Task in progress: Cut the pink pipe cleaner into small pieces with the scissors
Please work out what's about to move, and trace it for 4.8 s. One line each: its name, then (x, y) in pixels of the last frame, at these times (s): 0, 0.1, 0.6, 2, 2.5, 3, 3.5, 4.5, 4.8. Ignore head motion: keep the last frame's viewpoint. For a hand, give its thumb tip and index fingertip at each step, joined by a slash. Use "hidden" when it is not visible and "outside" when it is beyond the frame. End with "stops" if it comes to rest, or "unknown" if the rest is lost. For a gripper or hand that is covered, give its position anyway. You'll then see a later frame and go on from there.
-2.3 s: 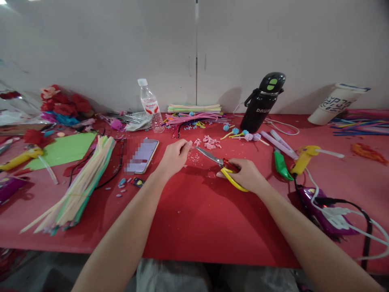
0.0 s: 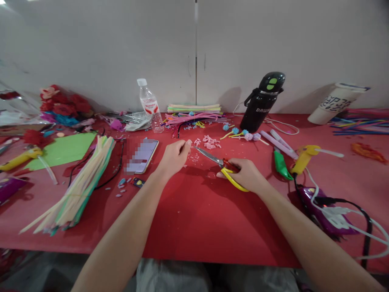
scissors with yellow and red handles: (222, 165) (223, 164) (223, 164) (222, 163) (222, 162) (222, 162) (223, 161) (227, 156) (228, 153)
short pink pipe cleaner piece: (190, 142) (190, 142) (190, 142) (191, 144) (184, 171) (184, 171) (177, 167) (180, 172) (180, 172)
left hand: (191, 143)/(186, 154) (191, 142)/(186, 155) (191, 142)/(187, 155) (191, 143)/(189, 153) (185, 157)/(176, 167) (182, 170)/(183, 169) (175, 158)/(177, 157) (180, 150)/(185, 148) (189, 142)/(191, 137)
right hand: (219, 175)/(234, 174) (219, 175)/(234, 174) (219, 175)/(233, 174) (218, 173)/(233, 173) (218, 172)/(233, 172) (218, 173)/(234, 172) (219, 171)/(235, 171) (222, 164)/(236, 167) (224, 163)/(234, 166)

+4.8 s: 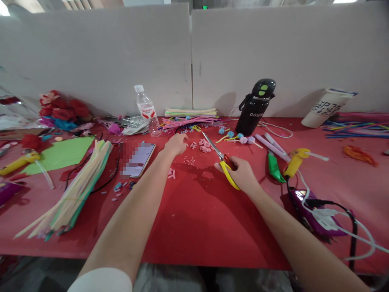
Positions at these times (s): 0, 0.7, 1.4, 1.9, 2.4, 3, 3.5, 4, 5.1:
scissors with yellow and red handles: (222, 157) (222, 160) (216, 166) stops
left hand: (185, 146)/(187, 141) (187, 154)/(185, 153) (182, 149)/(183, 154) (183, 152)/(183, 158) stops
right hand: (217, 167)/(228, 170) (218, 170)/(233, 171) (215, 176)/(226, 175) stops

